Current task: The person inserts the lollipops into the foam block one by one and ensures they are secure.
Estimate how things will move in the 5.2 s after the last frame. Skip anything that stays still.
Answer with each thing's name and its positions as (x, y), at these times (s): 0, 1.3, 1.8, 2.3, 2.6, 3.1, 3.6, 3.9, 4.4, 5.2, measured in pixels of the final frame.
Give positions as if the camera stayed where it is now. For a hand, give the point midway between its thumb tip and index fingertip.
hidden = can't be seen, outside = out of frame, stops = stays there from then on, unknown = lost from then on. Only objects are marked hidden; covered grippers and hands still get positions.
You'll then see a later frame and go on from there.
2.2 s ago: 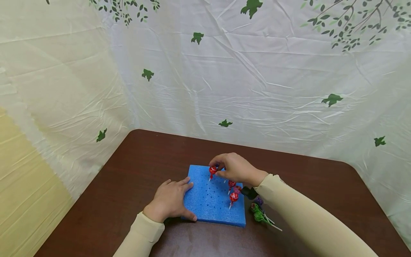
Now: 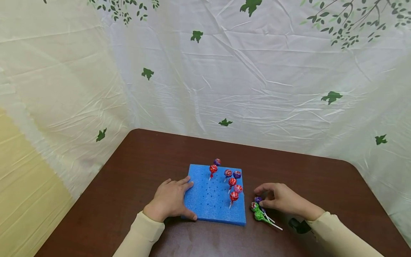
purple lollipop: (258, 201) (258, 198) (263, 190) (263, 176) (256, 172) (243, 167) (226, 166) (221, 168) (215, 172) (211, 175)
right hand: (262, 196) (263, 196) (267, 187) (267, 175) (260, 170) (247, 165) (231, 164) (227, 165) (220, 170) (217, 174)

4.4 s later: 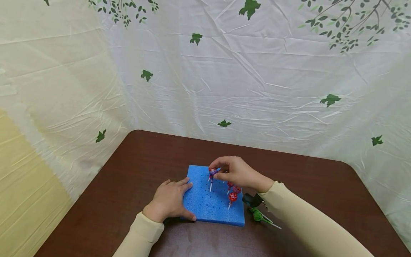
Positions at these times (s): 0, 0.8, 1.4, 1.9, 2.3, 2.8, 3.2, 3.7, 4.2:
right hand: (219, 172) (216, 176) (216, 176) (215, 177) stops

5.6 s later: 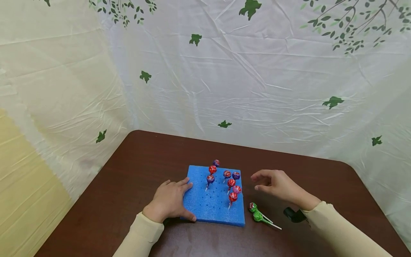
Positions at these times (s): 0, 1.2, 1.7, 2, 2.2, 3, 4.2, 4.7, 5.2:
green lollipop: (253, 208) (255, 210) (255, 207) (256, 207) (257, 205) (260, 189) (233, 180) (229, 178) (224, 180)
right hand: (259, 183) (257, 206) (258, 206) (259, 207) (260, 204) (262, 188) (239, 178) (234, 175) (228, 179)

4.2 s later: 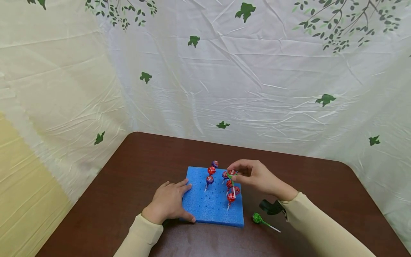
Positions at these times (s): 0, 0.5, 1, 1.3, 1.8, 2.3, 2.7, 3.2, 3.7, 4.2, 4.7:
green lollipop: (232, 176) (227, 173) (222, 176) (218, 178) (215, 182) (214, 183) (213, 185) (214, 186) stops
right hand: (237, 173) (232, 170) (227, 174) (224, 177) (220, 181) (220, 182) (219, 183) (219, 185) stops

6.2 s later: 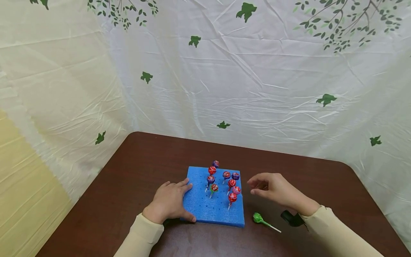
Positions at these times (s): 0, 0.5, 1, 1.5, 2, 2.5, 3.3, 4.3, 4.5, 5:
green lollipop: (258, 218) (258, 218) (258, 217) (258, 215) (260, 203) (258, 189) (245, 181) (223, 185) (221, 189) (218, 191)
right hand: (255, 188) (257, 204) (258, 215) (260, 215) (262, 203) (261, 190) (248, 180) (228, 185) (226, 188) (223, 191)

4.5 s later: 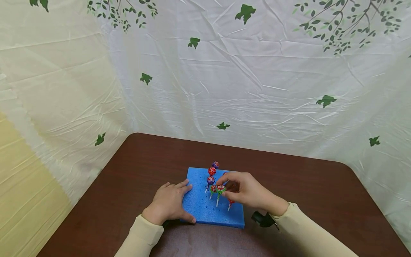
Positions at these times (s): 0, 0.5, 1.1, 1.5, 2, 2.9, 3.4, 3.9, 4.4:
green lollipop: (220, 190) (217, 193) (216, 196) (217, 196) stops
right hand: (226, 189) (222, 192) (222, 196) stops

